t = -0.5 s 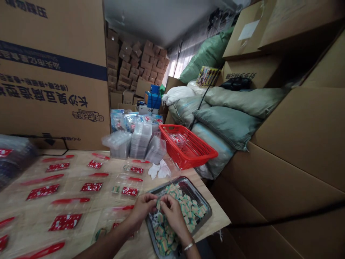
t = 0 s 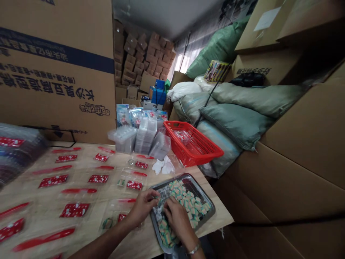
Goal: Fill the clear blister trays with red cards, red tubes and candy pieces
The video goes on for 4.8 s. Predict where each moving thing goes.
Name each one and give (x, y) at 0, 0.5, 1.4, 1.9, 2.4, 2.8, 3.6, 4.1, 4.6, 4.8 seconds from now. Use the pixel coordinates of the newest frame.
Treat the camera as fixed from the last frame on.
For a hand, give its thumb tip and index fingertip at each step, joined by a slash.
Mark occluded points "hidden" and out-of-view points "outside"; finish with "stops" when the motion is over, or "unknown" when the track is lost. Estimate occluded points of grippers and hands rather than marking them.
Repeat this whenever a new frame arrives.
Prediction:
small stack of green and tan candy pieces: (159, 199) (136, 208) outside hidden hidden hidden hidden hidden hidden hidden
small stack of green and tan candy pieces: hidden hidden hidden hidden hidden hidden (175, 189) (171, 185) (163, 192) (157, 196)
left hand: (160, 201)/(160, 197) (143, 219)/(142, 203) outside unknown
right hand: (166, 210)/(163, 212) (142, 214)/(138, 210) outside unknown

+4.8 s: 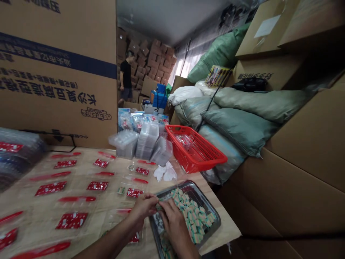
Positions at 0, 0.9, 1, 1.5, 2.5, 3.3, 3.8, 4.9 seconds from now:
small stack of green and tan candy pieces: (158, 206) (104, 218) (98, 221) (40, 225) hidden (47, 219) stops
left hand: (160, 201)/(156, 200) (98, 218)/(99, 219) (92, 222)/(95, 220) outside/(24, 238) (81, 215)/(83, 207) (166, 205)/(168, 207) (167, 209)/(171, 210) (171, 210)/(168, 203)
right hand: (163, 211)/(155, 205) (100, 220)/(106, 212) (93, 225)/(97, 217) (45, 225)/(36, 227) (180, 199)/(177, 199) (176, 203)/(171, 201) (181, 201)/(176, 200) (174, 206)/(176, 209)

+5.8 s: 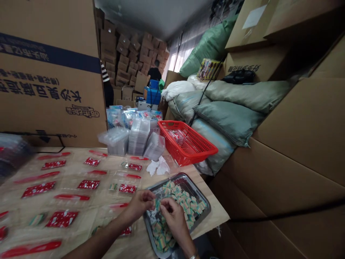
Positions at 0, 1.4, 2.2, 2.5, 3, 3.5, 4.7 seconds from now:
small stack of green and tan candy pieces: (157, 204) (134, 202) (65, 184) (71, 187) (73, 186) stops
left hand: (156, 205)/(155, 200) (137, 208)/(137, 199) outside/(2, 228) (18, 232)/(31, 215) (73, 203)/(77, 188) (100, 193)/(104, 187) (160, 201)/(157, 200)
right hand: (161, 206)/(159, 208) (138, 203)/(139, 205) (65, 190)/(60, 190) (74, 187)/(67, 191) (98, 178)/(98, 180) (187, 215)/(183, 218) (173, 197)/(170, 197)

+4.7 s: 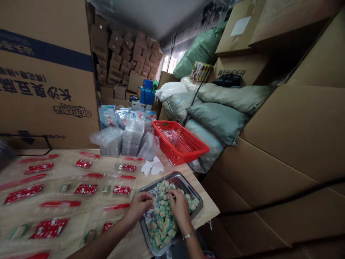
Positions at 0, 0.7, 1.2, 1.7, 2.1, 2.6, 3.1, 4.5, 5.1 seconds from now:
small stack of green and tan candy pieces: (153, 201) (153, 201) (151, 200) (151, 201) (151, 201) (146, 196) (127, 203) (69, 163) (69, 163)
left hand: (155, 201)/(152, 200) (153, 201)/(152, 199) (153, 203)/(152, 198) (152, 205)/(153, 200) (152, 203)/(151, 199) (147, 199)/(145, 195) (130, 206)/(127, 202) unknown
right hand: (168, 196)/(165, 196) (154, 200)/(154, 201) (164, 194)/(161, 195) (153, 201)/(152, 204) (163, 188)/(160, 188) (146, 196)/(147, 197) (125, 206)/(129, 203) (71, 163)/(70, 168) (177, 209)/(176, 213)

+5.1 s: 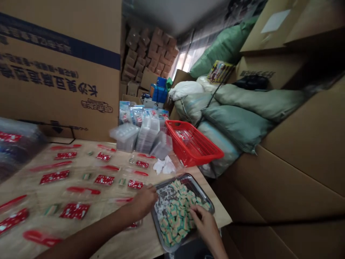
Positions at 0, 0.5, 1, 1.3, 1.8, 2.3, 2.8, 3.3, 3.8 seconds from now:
small stack of green and tan candy pieces: hidden hidden hidden (165, 192) (164, 197) (158, 195) (159, 194) stops
left hand: (153, 198)/(152, 204) (154, 195)/(157, 198) (157, 195)/(161, 195) (159, 196)/(162, 195) (166, 197)/(163, 195) (159, 196)/(158, 193) (160, 201)/(159, 194) (163, 197)/(161, 192) (164, 198)/(162, 194)
right hand: (190, 210)/(189, 214) (178, 188)/(176, 186) (186, 204)/(182, 200) (176, 199)/(171, 197) (164, 198)/(166, 200) (167, 195)/(165, 194) (168, 190)/(165, 189) (162, 196)/(161, 198) (177, 191)/(175, 191)

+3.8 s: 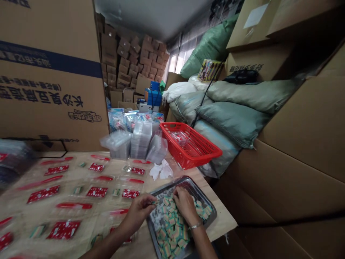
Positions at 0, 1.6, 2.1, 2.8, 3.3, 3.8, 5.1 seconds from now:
small stack of green and tan candy pieces: (155, 204) outside outside hidden hidden hidden hidden
small stack of green and tan candy pieces: hidden hidden hidden hidden hidden (165, 194) (160, 203)
left hand: (158, 208)/(156, 203) outside outside (148, 209)/(150, 217) (164, 201)/(168, 201) (163, 199)/(165, 199) (157, 207)/(160, 207)
right hand: (174, 197)/(171, 198) outside outside (183, 214)/(178, 214) (173, 199)/(170, 195) (180, 197)/(180, 197) (176, 208)/(173, 206)

